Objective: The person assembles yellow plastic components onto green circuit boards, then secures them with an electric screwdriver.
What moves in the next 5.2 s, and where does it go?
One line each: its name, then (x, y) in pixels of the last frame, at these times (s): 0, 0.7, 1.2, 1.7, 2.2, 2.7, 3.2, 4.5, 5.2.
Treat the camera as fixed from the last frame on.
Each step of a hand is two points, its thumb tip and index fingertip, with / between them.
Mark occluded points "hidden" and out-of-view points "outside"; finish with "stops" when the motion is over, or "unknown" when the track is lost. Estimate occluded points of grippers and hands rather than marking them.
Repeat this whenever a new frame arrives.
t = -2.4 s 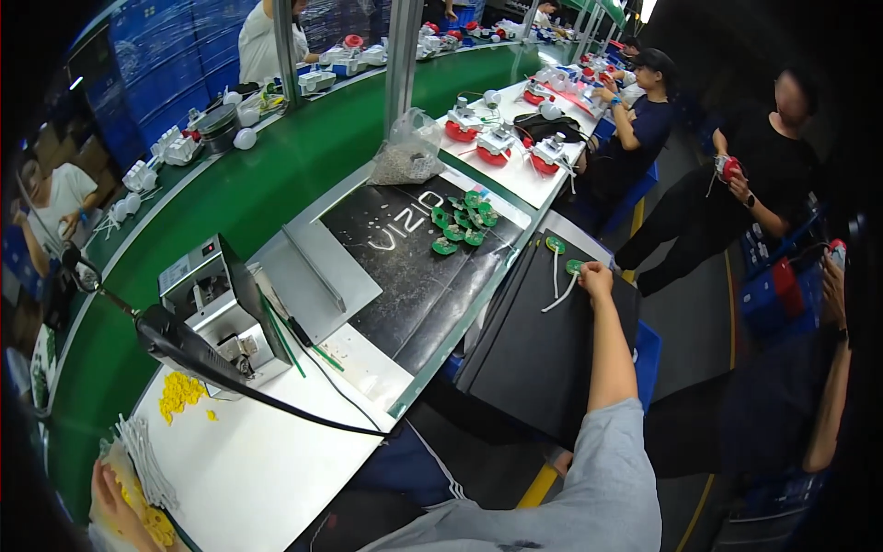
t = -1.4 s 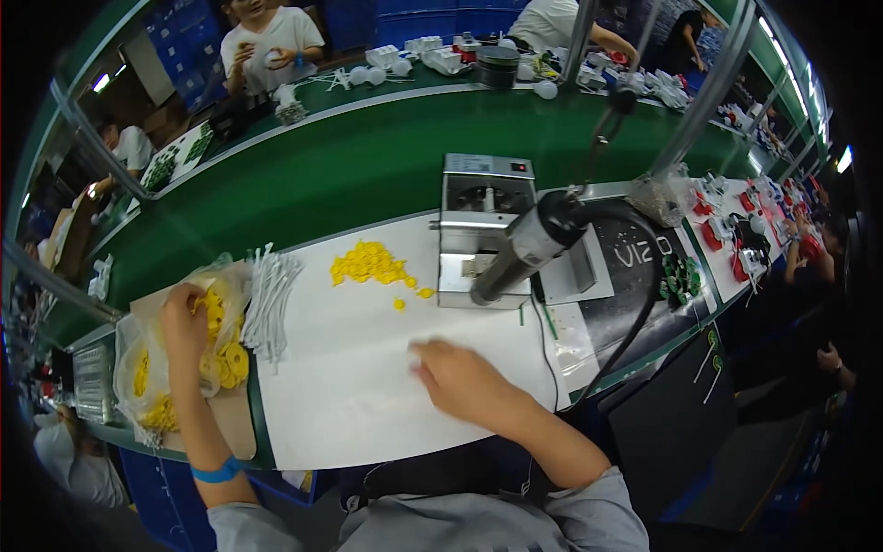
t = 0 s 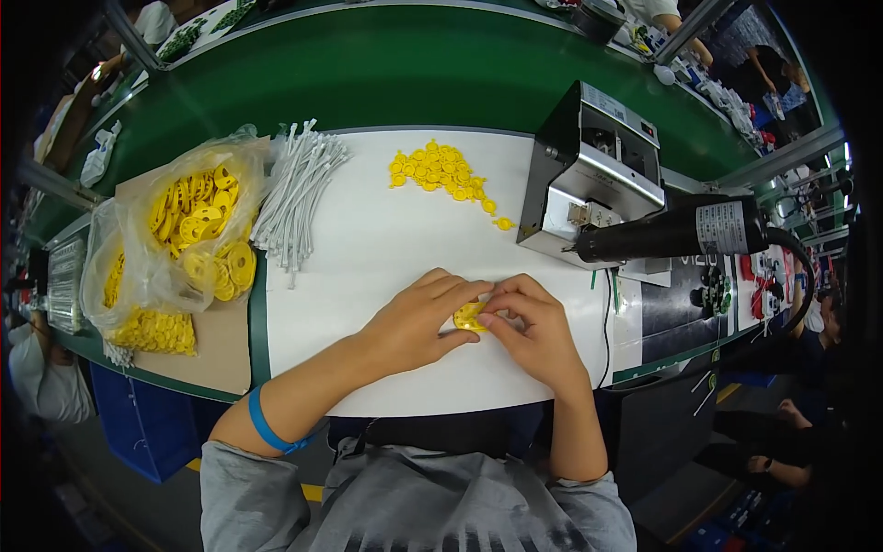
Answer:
yellow oval plastic housing: (469, 316) (492, 320) (491, 320) (536, 325) (600, 341) (553, 325) (500, 320) (503, 308) (510, 303)
small yellow plastic button: (479, 309) (496, 316) (491, 315) hidden hidden hidden hidden hidden hidden
green oval circuit board: hidden hidden hidden hidden (745, 316) (718, 436) (507, 329) (502, 318) (509, 312)
left hand: (473, 342)/(490, 289) (492, 345)/(511, 285) (489, 343)/(505, 279) (522, 344)/(536, 315) (589, 358)/(600, 339) (545, 344)/(558, 298) (496, 349)/(516, 287) (486, 321)/(495, 308) (500, 327)/(507, 295)
right hand: (490, 314)/(492, 306) (504, 328)/(513, 318) (505, 317)/(505, 310) (574, 377)/(571, 345) (740, 312)/(746, 312) (738, 430)/(727, 424) (526, 329)/(527, 315) (517, 314)/(508, 308) (521, 313)/(516, 304)

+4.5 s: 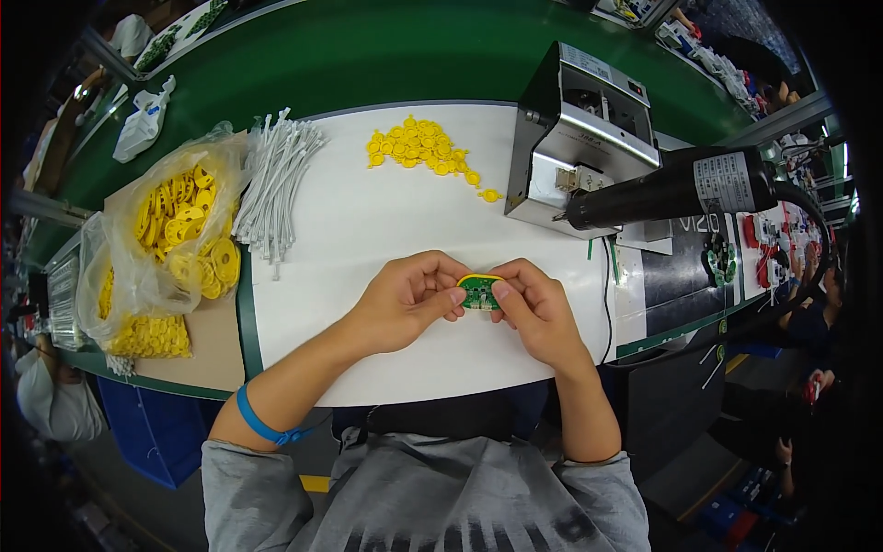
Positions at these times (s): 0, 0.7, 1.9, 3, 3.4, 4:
yellow oval plastic housing: (479, 282) (486, 276) hidden hidden hidden (542, 260)
green oval circuit board: (479, 293) (486, 286) (539, 260) (531, 259) (547, 267) (544, 257)
black electric screwdriver: (669, 190) (669, 190) (695, 144) (622, 205) (694, 198) (663, 166)
left hand: (460, 297)/(470, 282) (475, 303)/(482, 267) (536, 278)/(537, 255) (529, 274)/(532, 257) (544, 284)/(545, 266) (543, 276)/(549, 220)
right hand: (495, 287)/(486, 282) (499, 286)/(494, 276) (704, 110)/(720, 97) (586, 196)/(608, 176) (706, 172)/(713, 145) (665, 134)/(676, 114)

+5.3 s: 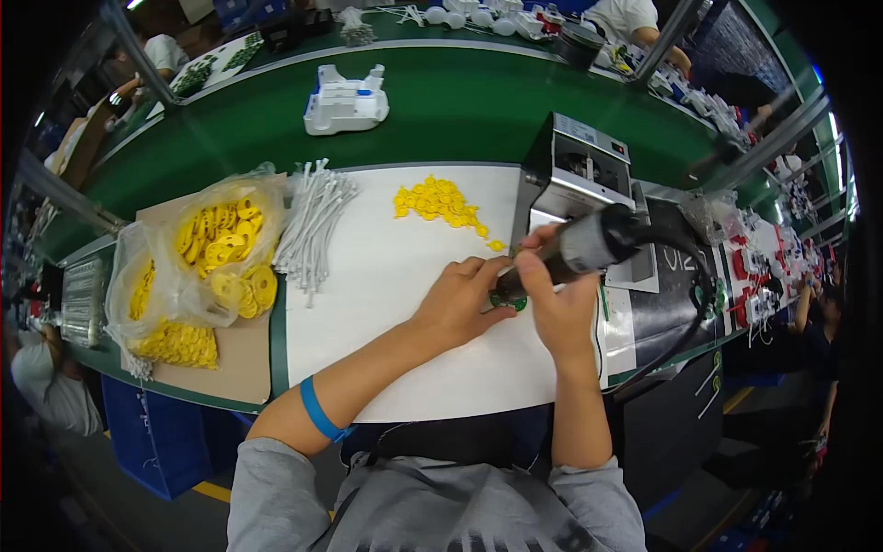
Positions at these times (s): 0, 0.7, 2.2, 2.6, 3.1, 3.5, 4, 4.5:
yellow oval plastic housing: hidden (244, 174) (421, 262) (466, 272) (623, 426) (751, 415) (747, 402) (765, 394)
green oval circuit board: (509, 298) (239, 177) (427, 266) (465, 282) (625, 432) (751, 415) (747, 402) (765, 394)
short white cable: hidden hidden (442, 269) (477, 303) (615, 444) (731, 442) (729, 414) (756, 403)
black electric screwdriver: (568, 253) (635, 234) stops
left hand: (505, 314)/(505, 266) (250, 185)/(246, 168) (438, 283)/(447, 234) (456, 289)/(477, 267) (616, 421)/(619, 355) (555, 287)/(522, 257) (371, 255)/(362, 242) (297, 251)/(294, 240)
right hand: (517, 257)/(531, 240) (293, 222)/(301, 235) (451, 276)/(451, 273) (480, 307)/(478, 304) (649, 432)/(642, 419) (749, 418)/(746, 417) (749, 406)/(747, 411) (737, 316)/(746, 303)

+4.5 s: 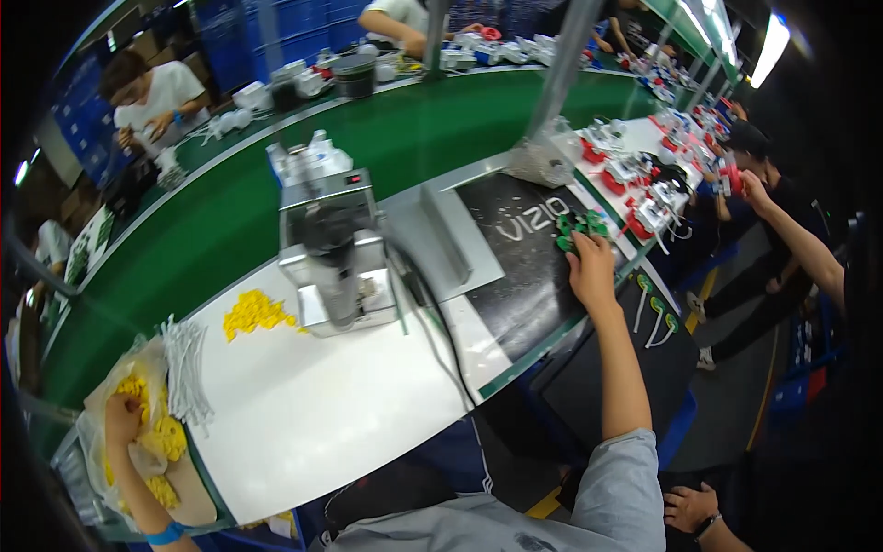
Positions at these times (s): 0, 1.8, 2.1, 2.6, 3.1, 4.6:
yellow oval plastic housing: hidden (179, 412) (194, 408) (203, 405) (206, 404) (190, 411)
small yellow plastic button: hidden (195, 387) (204, 389) (208, 401) hidden hidden
green oval circuit board: (568, 243) (237, 425) (237, 425) (237, 425) (227, 422) (211, 400)
left hand: (137, 411)/(132, 405) (179, 424)/(168, 389) (198, 422)/(182, 382) (210, 419)/(190, 377) (214, 418)/(195, 383) (199, 422)/(182, 388)
right hand: (572, 255)/(576, 234) (195, 394)/(196, 386) (205, 393)/(205, 387) (211, 405)/(211, 399) (215, 428)/(217, 413) (202, 397)/(204, 389)

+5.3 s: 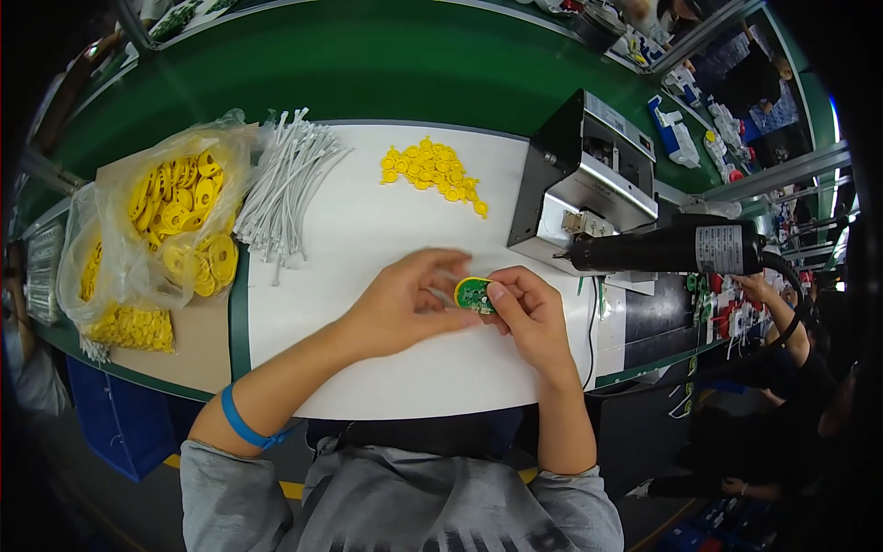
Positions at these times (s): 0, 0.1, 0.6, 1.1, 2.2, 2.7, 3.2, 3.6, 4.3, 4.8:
black electric screwdriver: (668, 250) (668, 250) (668, 250) (668, 250) (667, 250) (631, 251) (648, 250) (696, 206) (619, 248) (579, 246)
yellow oval plastic housing: (472, 287) (482, 288) (488, 289) (506, 309) hidden hidden hidden hidden hidden hidden
green oval circuit board: (476, 295) (482, 298) (483, 298) (496, 305) (560, 289) (558, 292) (564, 299) (574, 309) (556, 301) (535, 303)
left hand: (465, 311)/(471, 275) (465, 304)/(471, 286) (466, 297)/(473, 288) (505, 329)/(509, 300) (565, 307)/(571, 286) (562, 309)/(565, 288) (568, 319)/(574, 297) (578, 328)/(586, 303) (563, 320)/(562, 274) (555, 320)/(554, 276)
right hand: (491, 287)/(483, 287) (494, 288)/(487, 287) (495, 296)/(486, 292) (625, 291)/(633, 280) (690, 234)/(706, 215) (646, 239)/(664, 226) (681, 250)/(690, 224) (738, 206)/(749, 204) (638, 240)/(656, 221) (586, 263)/(600, 261)

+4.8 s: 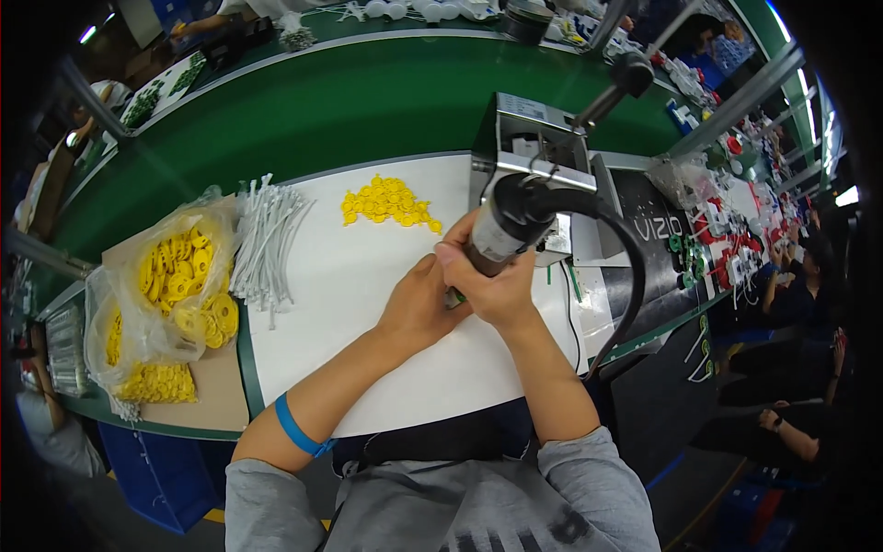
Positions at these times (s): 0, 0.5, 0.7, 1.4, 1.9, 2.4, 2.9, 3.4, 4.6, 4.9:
black electric screwdriver: (497, 235) (605, 211) stops
yellow oval plastic housing: hidden hidden (280, 258) (177, 227) (347, 272) (390, 271) (420, 279) (426, 280) (441, 273) (532, 354)
green oval circuit board: (457, 295) (370, 331) (269, 257) (169, 228) (354, 278) (397, 277) (425, 283) (432, 284) (448, 278) (530, 362)
short white cable: hidden hidden hidden (210, 251) (380, 285) (432, 290) (456, 291) (468, 290) (472, 289) (528, 376)
left hand: (474, 306)/(462, 268) (366, 339)/(377, 288) (266, 280)/(269, 244) (167, 231)/(174, 213) (357, 294)/(354, 256) (405, 296)/(407, 248) (429, 297)/(433, 253) (438, 299)/(438, 253) (448, 296)/(449, 256) (527, 363)/(530, 337)
right hand: (442, 249)/(455, 244) (445, 308)/(478, 312) (308, 335)/(325, 324) (208, 258)/(209, 251) (387, 299)/(370, 267) (426, 292)/(432, 281) (441, 295)/(451, 283) (452, 292)/(462, 281) (473, 293)/(483, 285) (543, 377)/(550, 330)

